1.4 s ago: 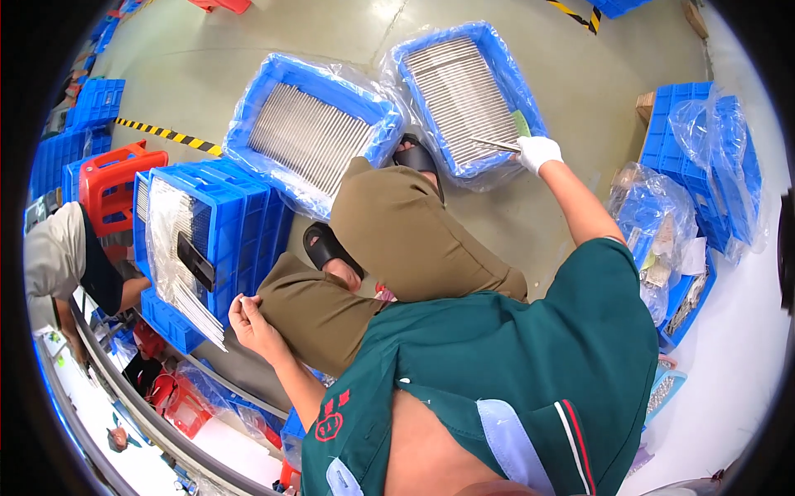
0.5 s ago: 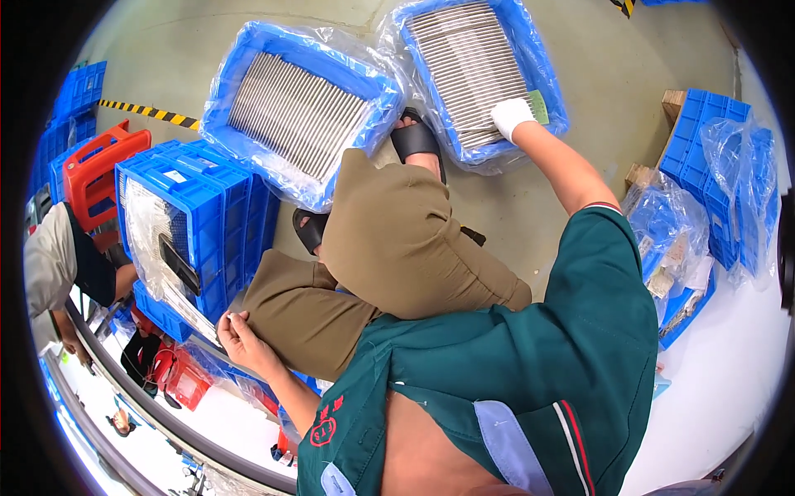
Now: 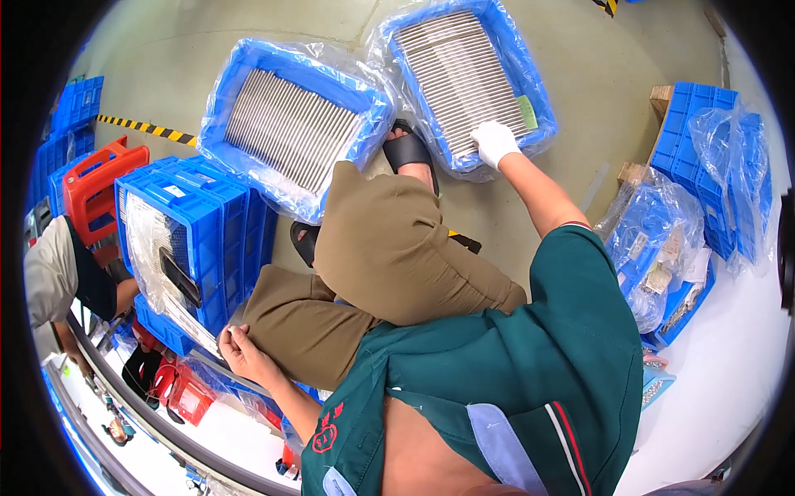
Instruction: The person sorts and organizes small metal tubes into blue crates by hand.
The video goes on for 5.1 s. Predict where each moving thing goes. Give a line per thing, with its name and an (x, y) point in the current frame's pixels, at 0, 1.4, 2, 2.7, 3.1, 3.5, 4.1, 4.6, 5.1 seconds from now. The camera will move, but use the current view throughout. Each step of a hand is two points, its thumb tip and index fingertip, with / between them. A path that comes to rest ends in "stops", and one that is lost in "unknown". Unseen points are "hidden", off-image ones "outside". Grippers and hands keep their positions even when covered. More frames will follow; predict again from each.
bunch of five metal tubes: hidden hidden hidden (319, 138) (277, 99) (299, 286) (294, 311) (305, 301) (301, 326)
small metal ring gauge: (231, 330) (247, 335) (250, 346) (250, 336) (243, 323) (257, 356) (297, 351) (255, 368) (276, 367)
left hand: (233, 329)/(231, 324) (251, 333)/(244, 332) (254, 343)/(246, 341) (255, 333)/(248, 332) (246, 323)/(240, 319) (246, 366)/(255, 343) (300, 360)/(292, 340) (259, 374)/(260, 354) (282, 378)/(277, 353)
right hand: (479, 139)/(479, 140) (333, 93)/(323, 86) (328, 113)/(331, 112) (334, 130)/(342, 120) (312, 116)/(333, 117) (342, 299)/(350, 283) (328, 321)/(343, 307) (338, 312)/(353, 295) (337, 336)/(352, 316)

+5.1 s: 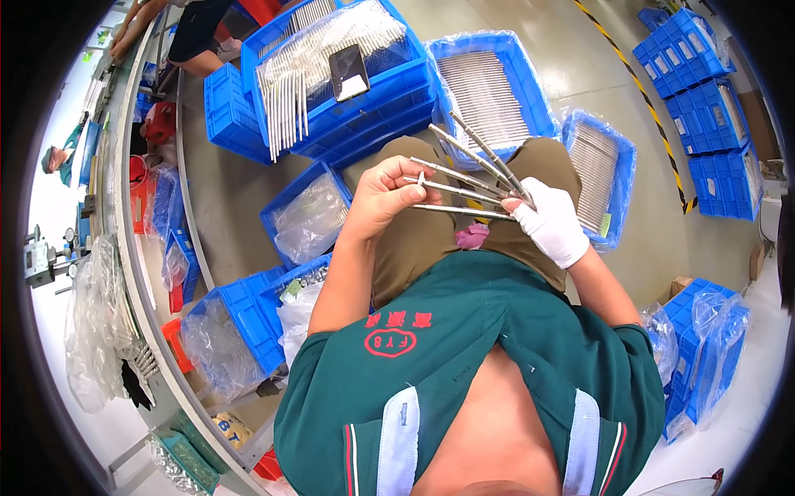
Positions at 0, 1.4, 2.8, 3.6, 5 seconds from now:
bunch of five metal tubes: (472, 179) (464, 191) (456, 216) (447, 227) (484, 161)
small metal ring gauge: (421, 181) (443, 205) (404, 175) (443, 205) hidden
left hand: (426, 189)/(430, 175) (439, 212)/(438, 191) (399, 183)/(412, 168) (440, 219)/(448, 192) (382, 130)/(402, 129)
right hand: (507, 202)/(520, 204) (495, 209)/(507, 216) (494, 233)/(501, 244) (481, 236)/(492, 248) (508, 210)/(500, 226)

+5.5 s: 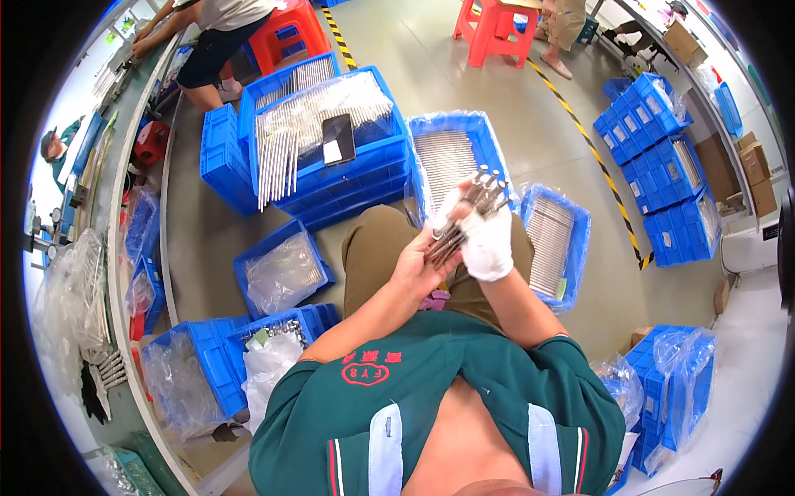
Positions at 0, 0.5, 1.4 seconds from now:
bunch of five metal tubes: (465, 221) (429, 268) (450, 224)
left hand: (426, 221)/(448, 223) (404, 205)/(399, 206) (360, 203)/(378, 210)
right hand: (454, 204)/(463, 186) (462, 260)/(451, 288) (467, 250)/(466, 254)

